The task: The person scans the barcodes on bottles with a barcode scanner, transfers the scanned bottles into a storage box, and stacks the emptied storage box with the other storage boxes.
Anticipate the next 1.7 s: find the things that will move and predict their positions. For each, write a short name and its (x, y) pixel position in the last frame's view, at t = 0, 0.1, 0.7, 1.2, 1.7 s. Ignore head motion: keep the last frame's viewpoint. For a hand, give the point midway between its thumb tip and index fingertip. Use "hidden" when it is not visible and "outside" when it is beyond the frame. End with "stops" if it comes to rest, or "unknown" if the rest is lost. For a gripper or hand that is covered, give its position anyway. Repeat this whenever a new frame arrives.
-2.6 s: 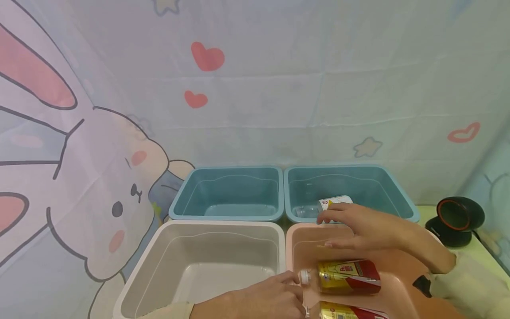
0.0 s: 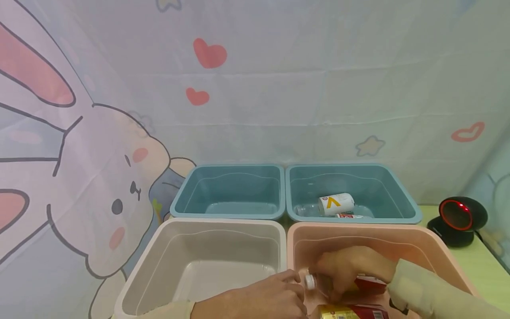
tea bottle with red and gold label: hidden (350, 280) (357, 270) (362, 260) hidden

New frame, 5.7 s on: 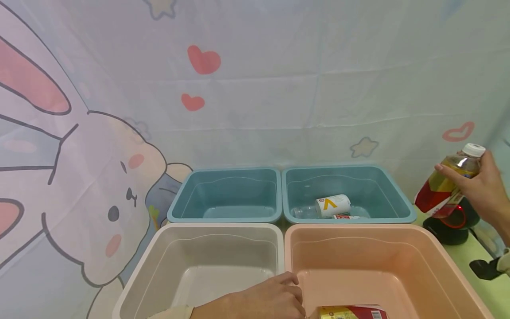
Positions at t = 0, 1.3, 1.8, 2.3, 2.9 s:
tea bottle with red and gold label: (447, 184) (445, 200) (450, 186) (424, 172) hidden
right hand: (433, 158) (429, 174) (432, 160) (406, 151) unknown

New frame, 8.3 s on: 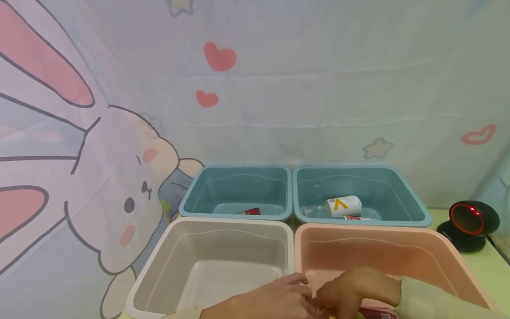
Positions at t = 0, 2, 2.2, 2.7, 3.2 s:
tea bottle with red and gold label: hidden hidden (360, 279) (372, 264) (390, 238)

